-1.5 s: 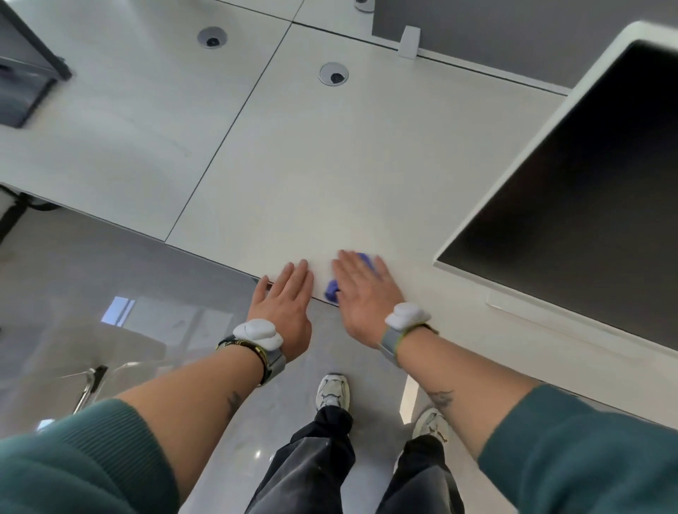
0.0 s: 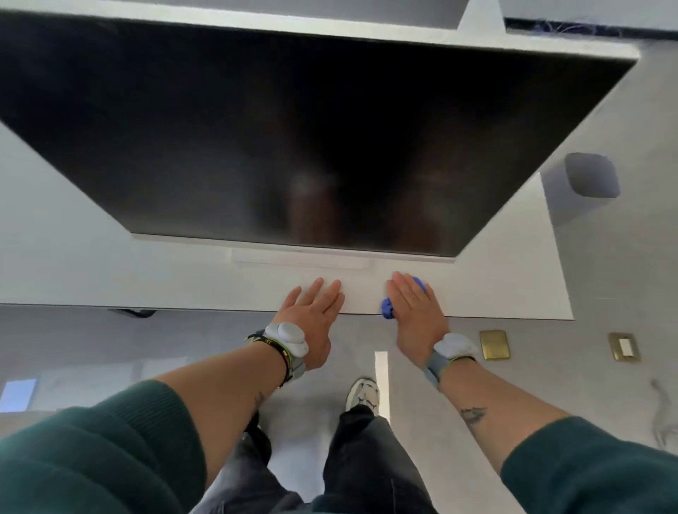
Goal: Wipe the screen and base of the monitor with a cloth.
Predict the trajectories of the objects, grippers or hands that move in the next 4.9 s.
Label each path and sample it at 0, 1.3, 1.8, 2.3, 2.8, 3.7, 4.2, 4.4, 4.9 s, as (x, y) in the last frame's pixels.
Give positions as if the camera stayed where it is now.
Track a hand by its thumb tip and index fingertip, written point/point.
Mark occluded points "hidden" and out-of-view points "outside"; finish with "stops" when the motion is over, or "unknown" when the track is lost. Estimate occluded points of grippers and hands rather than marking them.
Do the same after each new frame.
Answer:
blue cleaning cloth: (400, 298) (405, 266) (305, 193) (218, 201) outside (22, 153) (310, 211) (337, 232) (0, 284)
left hand: (323, 330)/(342, 289) (286, 270)/(320, 250) (251, 253)/(282, 228) (156, 256)/(197, 243) (41, 225)/(92, 207) outside/(34, 236) (114, 262)/(151, 248) (114, 275)/(146, 262) outside
right hand: (406, 326)/(390, 294) (415, 254)/(408, 246) (312, 213)/(311, 209) (233, 211)/(219, 207) outside (74, 199)/(54, 197) (330, 247)/(311, 232) (338, 272)/(335, 252) outside

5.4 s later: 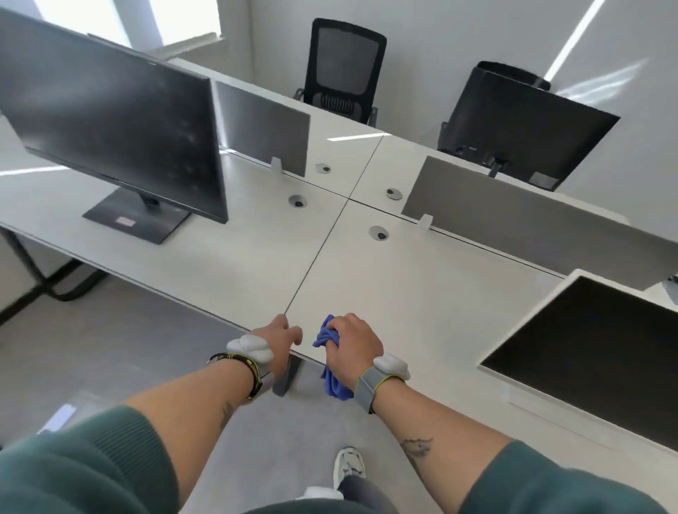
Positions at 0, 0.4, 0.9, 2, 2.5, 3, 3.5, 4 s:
blue cleaning cloth: (331, 355) (260, 332) (256, 319) (161, 316) (190, 312) (307, 253) (297, 240) (274, 214)
left hand: (272, 364)/(293, 348) (211, 332)/(219, 327) (244, 300)/(216, 318) (89, 303)/(110, 281) (182, 289)/(181, 290) (248, 279)/(258, 272) (243, 282)/(250, 273) (235, 274)/(235, 254)
right hand: (331, 335)/(328, 335) (256, 312)/(255, 314) (251, 300)/(250, 300) (160, 292)/(158, 293) (181, 288)/(184, 285) (309, 246)/(308, 244) (309, 245)/(300, 245) (285, 218)/(277, 216)

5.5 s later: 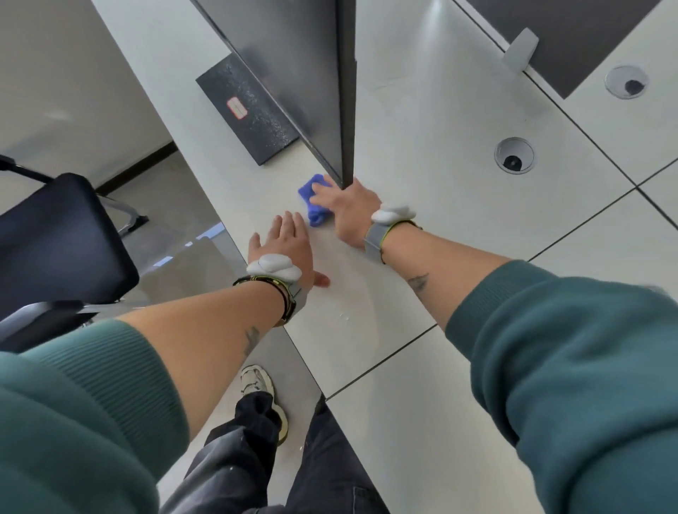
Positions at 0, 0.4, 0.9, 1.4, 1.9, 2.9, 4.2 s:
blue cleaning cloth: (315, 199) (388, 188) (320, 196) (295, 165) (310, 284) (363, 274) (321, 333)
left hand: (330, 278)/(293, 210) (298, 275)/(306, 232) (257, 266)/(282, 236) (241, 212)/(278, 180) (242, 240)/(292, 228) (235, 232)/(302, 229) (207, 251)/(264, 245)
right hand: (332, 215)/(315, 205) (397, 203)/(388, 195) (343, 212)/(336, 199) (304, 181)/(301, 183) (294, 332)/(306, 299) (342, 295)/(366, 281) (305, 354)/(320, 346)

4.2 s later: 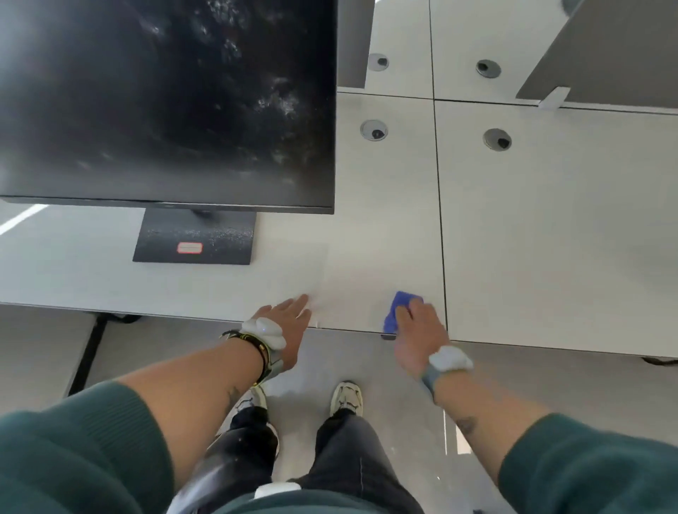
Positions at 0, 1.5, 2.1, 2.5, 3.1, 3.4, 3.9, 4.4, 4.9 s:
blue cleaning cloth: (399, 312) (360, 320) (396, 325) (360, 313) (383, 292) (314, 248) (214, 279) (43, 222) (78, 214)
left hand: (283, 346)/(308, 305) (238, 340)/(273, 301) (207, 331)/(238, 294) (278, 325)/(305, 287) (284, 339)/(320, 301) (239, 337)/(271, 293) (127, 326)/(161, 284) outside outside
right hand: (409, 329)/(405, 322) (357, 346)/(358, 324) (398, 332)/(412, 317) (350, 330)/(350, 307) (382, 309)/(389, 272) (316, 282)/(314, 247) (207, 309)/(210, 270) (44, 248)/(42, 216) (84, 247)/(88, 222)

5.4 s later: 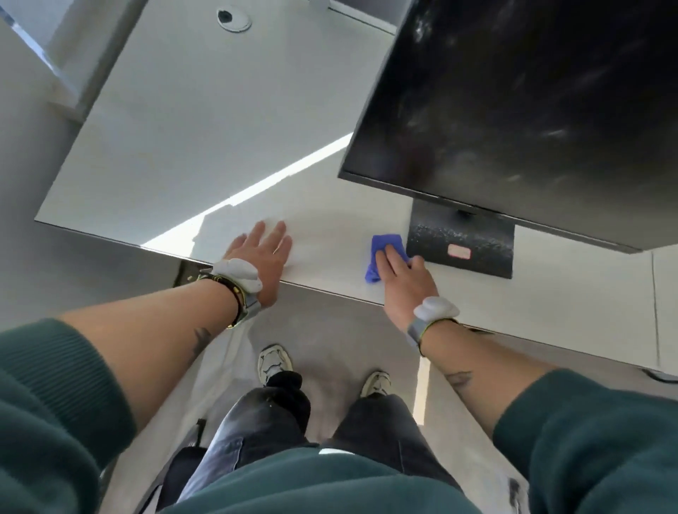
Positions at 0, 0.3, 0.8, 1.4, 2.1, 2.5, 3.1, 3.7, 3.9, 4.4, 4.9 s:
blue cleaning cloth: (383, 255) (514, 300) (602, 288) (630, 290) (553, 302) (530, 304) (544, 306) (447, 303) (417, 287) (515, 116) outside
left hand: (264, 288)/(287, 232) (334, 307)/(364, 262) (467, 321)/(490, 288) (529, 320)/(556, 284) (504, 322)/(517, 281) (493, 334)/(511, 292) (492, 340)/(509, 305) (400, 335)/(410, 317) (415, 297)/(428, 272) (482, 177)/(464, 182) outside
right hand: (397, 303)/(385, 267) (506, 321)/(516, 298) (589, 312)/(601, 283) (616, 314)/(627, 286) (561, 346)/(551, 310) (534, 346)/(525, 306) (548, 331)/(543, 296) (441, 331)/(443, 303) (414, 292)/(423, 283) (488, 117)/(516, 69) outside

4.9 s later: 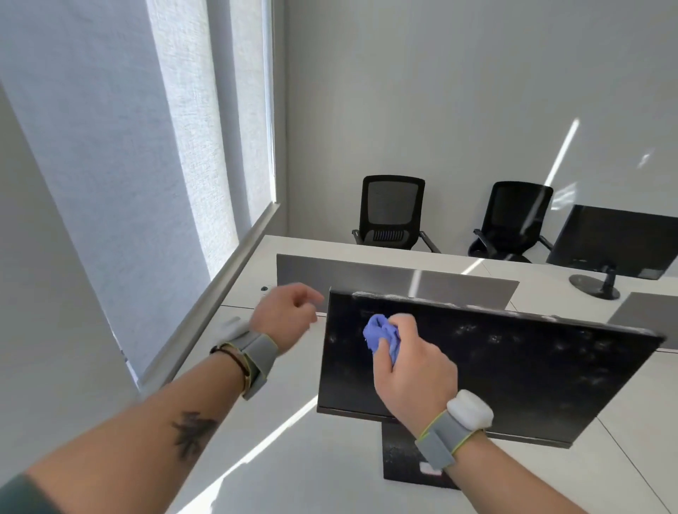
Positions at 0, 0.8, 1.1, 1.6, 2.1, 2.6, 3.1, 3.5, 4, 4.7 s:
blue cleaning cloth: (380, 335) (348, 290) (379, 294) (366, 282) (371, 293) (422, 296) (427, 299) (340, 293) (432, 301) (454, 300)
left hand: (306, 312)/(321, 303) (332, 286)/(346, 281) (329, 287)/(342, 282) (329, 289)/(344, 284) (325, 291)/(341, 287) (328, 290)/(342, 288) (326, 290)/(337, 287) (324, 293)/(331, 295) (372, 289)/(384, 289) (433, 300)/(432, 311)
right hand: (383, 341)/(387, 335) (343, 300)/(342, 276) (377, 305)/(377, 289) (368, 290)/(373, 286) (377, 310)/(377, 293) (419, 302)/(415, 300) (437, 298)/(441, 311) (346, 291)/(349, 294) (435, 301)/(440, 288) (446, 311)/(447, 284)

